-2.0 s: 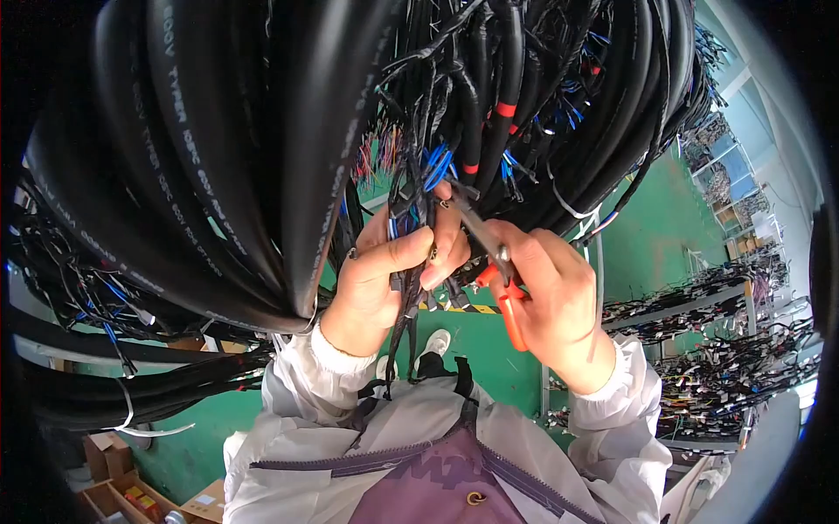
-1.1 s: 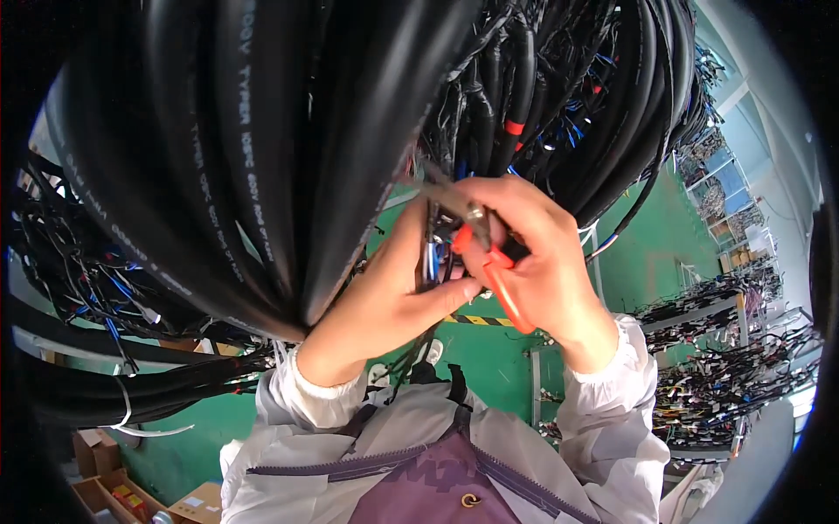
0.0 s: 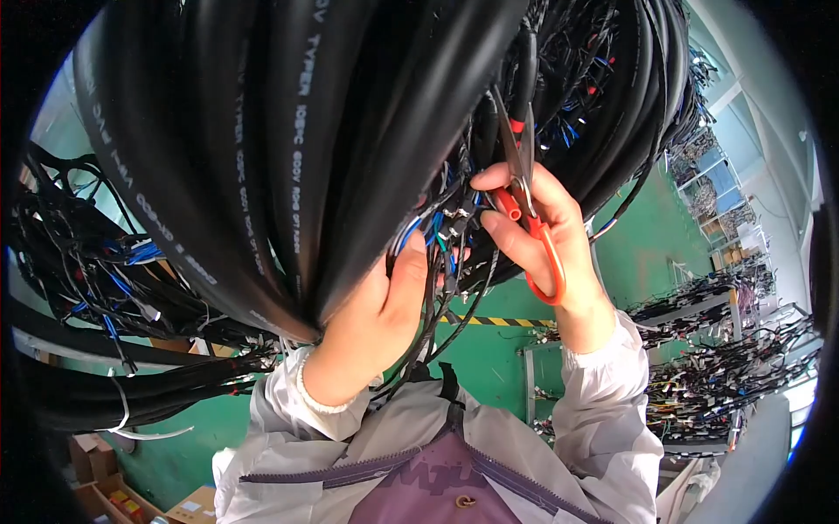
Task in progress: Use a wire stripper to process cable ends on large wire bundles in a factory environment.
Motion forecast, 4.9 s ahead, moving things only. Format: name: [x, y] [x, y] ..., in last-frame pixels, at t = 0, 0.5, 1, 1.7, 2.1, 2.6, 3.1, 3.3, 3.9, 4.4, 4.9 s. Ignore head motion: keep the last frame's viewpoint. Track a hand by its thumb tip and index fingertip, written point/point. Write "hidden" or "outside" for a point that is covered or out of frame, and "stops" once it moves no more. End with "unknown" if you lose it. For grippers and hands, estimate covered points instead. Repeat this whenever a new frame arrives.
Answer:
red-handled scissors: [524, 204] [527, 221] [530, 225] [510, 203] [520, 213] [506, 217] [505, 220] [490, 224] [481, 227] stops
coiled thick black cable bundle: [282, 164] [264, 176] [259, 180] [197, 67] stops
bunch of wire ends with terminals: [443, 225] [442, 229] [444, 229] [430, 203] [460, 227] [449, 203] [441, 196] [448, 191] [452, 188] [448, 187] [443, 185]
left hand: [413, 235]/[404, 204] [421, 234]/[418, 210] [427, 238]/[419, 211] [409, 214]/[416, 188] [413, 197]/[432, 175] [440, 195]/[428, 162] [437, 196]/[385, 177] [443, 200]/[383, 187] [445, 206]/[380, 194] [440, 203]/[374, 195] [439, 202]/[374, 195]
right hand: [490, 226]/[477, 180] [486, 238]/[476, 180] [491, 237]/[481, 181] [481, 227]/[469, 177] [500, 233]/[485, 188] [493, 238]/[480, 193] [506, 225]/[517, 184] [497, 232]/[509, 196] [491, 235]/[500, 196] stops

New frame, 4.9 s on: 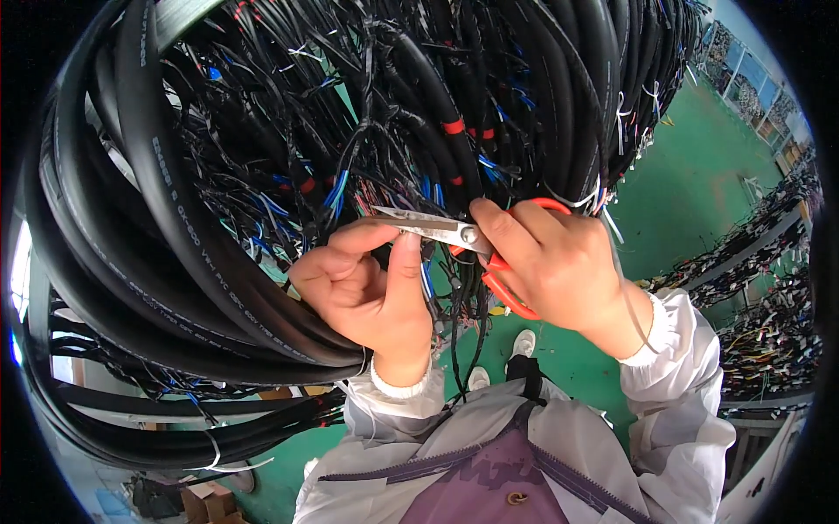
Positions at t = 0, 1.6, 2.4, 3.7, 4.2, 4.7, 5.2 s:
red-handled scissors: [473, 238] [546, 249] [547, 259] [531, 242] [526, 262] [502, 277] [501, 275]
bunch of wire ends with terminals: [409, 220] [421, 241] [443, 224] [469, 234] [430, 246] [444, 253] [450, 242]
left hand: [413, 237]/[346, 256] [437, 206]/[439, 185] [439, 221]/[439, 189] [458, 225]/[451, 188] [451, 232]/[424, 178] [444, 234]/[436, 186] [446, 217]/[437, 181]
right hand: [496, 238]/[487, 206] [523, 269]/[511, 235] [516, 280]/[508, 247] [487, 274]/[494, 234] [496, 284]/[499, 258] [514, 280]/[515, 242] [513, 275]/[515, 240]

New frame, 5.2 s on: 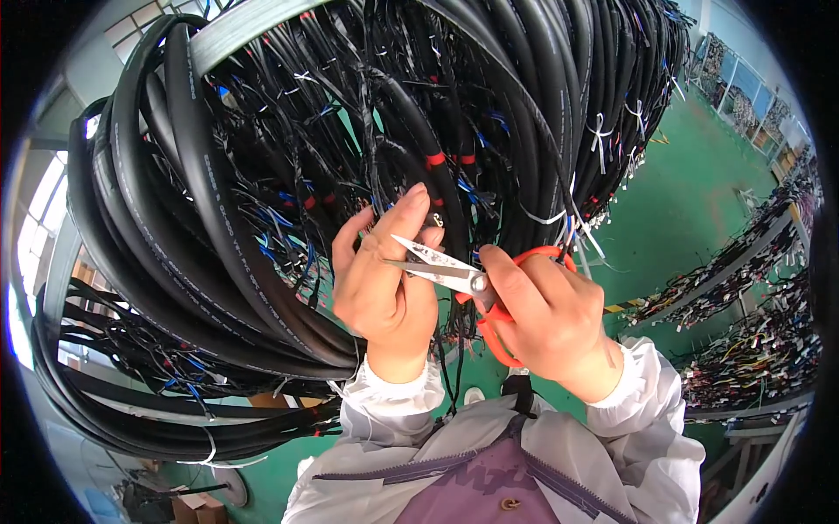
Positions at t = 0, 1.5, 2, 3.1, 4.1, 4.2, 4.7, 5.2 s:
red-handled scissors: [478, 286] [468, 251] [476, 252] [377, 413] [358, 322] [346, 338] [338, 341] [359, 328]
coiled thick black cable bundle: [170, 223] [170, 223] [170, 223] [162, 270] [171, 255] [146, 273] [149, 269] [201, 248]
bunch of wire ends with terminals: [422, 249] [356, 232] [368, 213] stops
bunch of wire ends with terminals: hidden hidden hidden hidden [232, 281] [233, 305] [265, 297] [255, 305]
left hand: [429, 233]/[419, 201] [343, 274]/[298, 267] [386, 291]/[356, 284] [252, 182]/[238, 185] [226, 373]/[227, 350] [221, 261]/[227, 242] [274, 262]/[280, 243] [274, 284]/[274, 258]
right hand: [490, 286]/[489, 253] [440, 245]/[429, 214] [460, 255]/[456, 233] [348, 427]/[357, 395] [329, 334]/[319, 282] [318, 352]/[296, 295] [315, 338]/[283, 287] [346, 329]/[323, 280]

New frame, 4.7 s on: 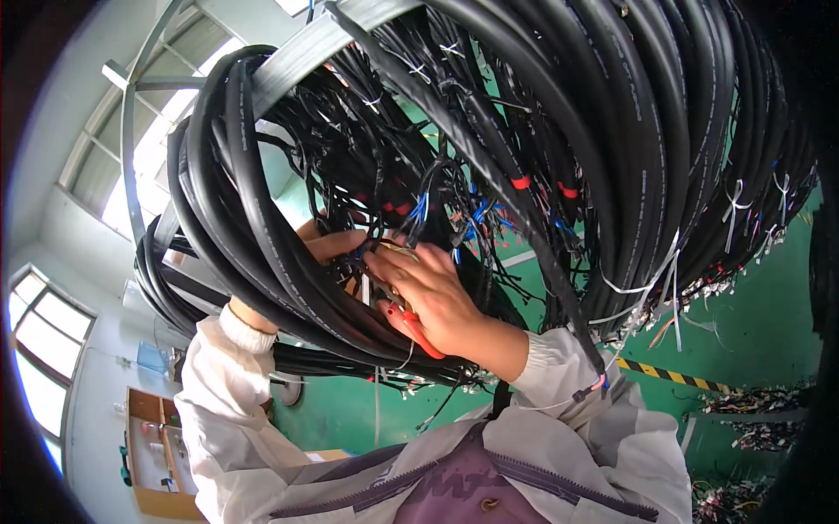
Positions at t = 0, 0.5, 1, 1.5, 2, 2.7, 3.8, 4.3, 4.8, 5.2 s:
red-handled scissors: [406, 318] [426, 316] [343, 409] [407, 293] [392, 279] [388, 282] [417, 289] [402, 284] [402, 288] [411, 308]
coiled thick black cable bundle: [249, 229] [315, 205] [376, 195] [421, 197] stops
bunch of wire ends with terminals: [351, 265] [343, 267] [335, 269] [316, 291] [328, 290] [353, 284] [387, 309] [371, 317] [366, 322] [390, 331]
left hand: [365, 240]/[382, 220] [375, 248]/[382, 225] [352, 251]/[360, 251] [316, 292]/[338, 256] [277, 263]/[316, 272] [387, 345]/[368, 326] [391, 329]/[377, 300] [420, 334]/[361, 304] [394, 332]/[353, 308] [391, 338]/[376, 319]
right hand: [390, 308]/[373, 259] [418, 311]/[408, 265] [333, 412]/[308, 397] [388, 269]/[360, 247] [368, 292]/[359, 274] [368, 303]/[377, 290] [388, 321]/[394, 298] [375, 324]/[391, 295] [375, 328]/[386, 296] [392, 331]/[370, 309]

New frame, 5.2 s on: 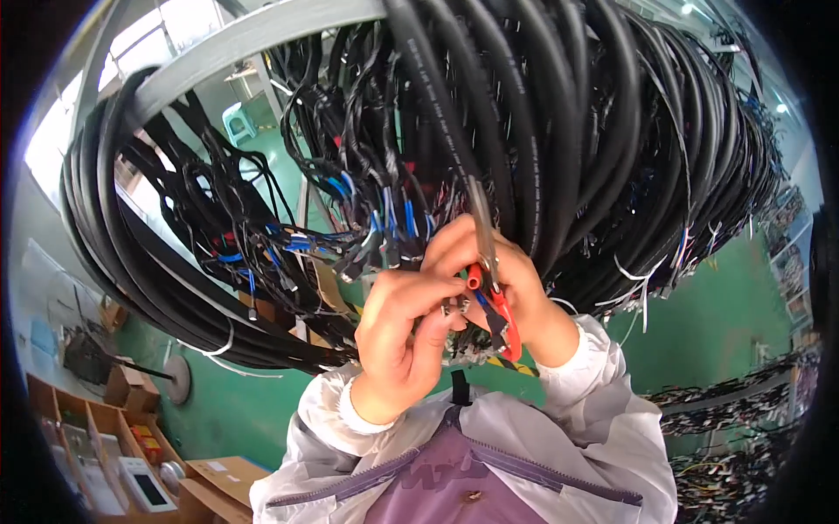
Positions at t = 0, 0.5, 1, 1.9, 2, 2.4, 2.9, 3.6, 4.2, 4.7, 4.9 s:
red-handled scissors: [490, 275] [585, 366] [594, 347] [552, 348] [551, 348] [567, 333] [543, 345] [572, 361] [558, 359] [532, 329] [538, 318]
bunch of wire ends with terminals: [459, 301] [471, 304] [491, 313] [492, 313] [491, 312] [488, 313] [486, 310] [494, 306] [411, 232] [391, 224] [378, 225]
left hand: [455, 310]/[449, 285] [468, 303]/[469, 284] [489, 313]/[490, 295] [486, 313]/[482, 298] [486, 313]/[481, 298] [483, 311]/[482, 292] [475, 313]/[474, 302] [473, 317]/[472, 289] [407, 240]/[371, 175] [413, 230]/[405, 206] [404, 234]/[397, 212]
right hand: [449, 303]/[439, 274] [532, 367]/[541, 309] [573, 349]/[577, 302] [564, 354]/[567, 310] [564, 351]/[568, 309] [576, 342]/[570, 283] [558, 357]/[560, 305] [525, 371]/[530, 318] [508, 357]/[520, 318] [492, 338]/[501, 297] [493, 332]/[503, 266]

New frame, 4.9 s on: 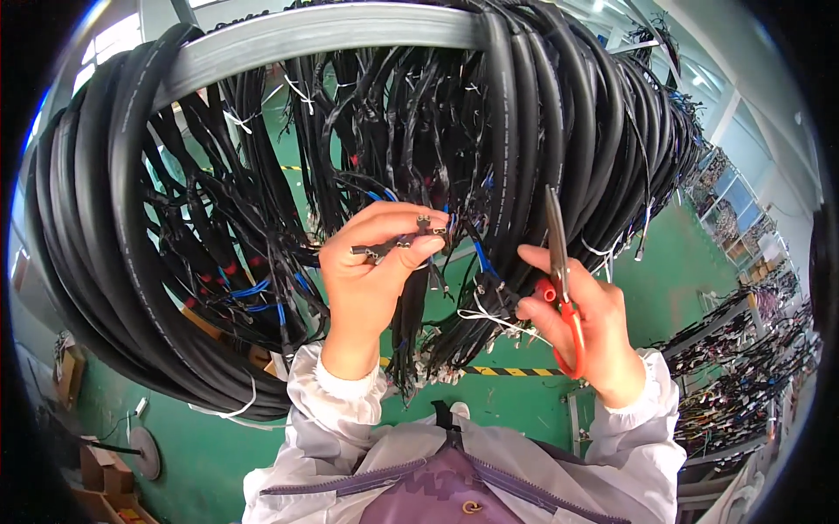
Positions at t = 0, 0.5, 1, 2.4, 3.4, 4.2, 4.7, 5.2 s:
red-handled scissors: [561, 291] [552, 321] [530, 331] [555, 311] [525, 299] [502, 293] [485, 287] [537, 293]
bunch of wire ends with terminals: [409, 238] [416, 238] [429, 247] [435, 254] [422, 256] [404, 258] [393, 257] [388, 248]
left hand: [439, 243]/[431, 223] [444, 246]/[438, 229] [449, 250]/[444, 229] [433, 245]/[441, 223] [428, 253]/[423, 238] [425, 263]/[407, 238] [416, 260]/[403, 242] [410, 254]/[408, 234]
right hand: [523, 314]/[526, 256] [526, 328]/[521, 289] [504, 335]/[508, 302] [531, 306]/[529, 277] [528, 312]/[524, 268] [518, 294]/[514, 261] [505, 292]/[500, 256] [500, 299]/[513, 282]

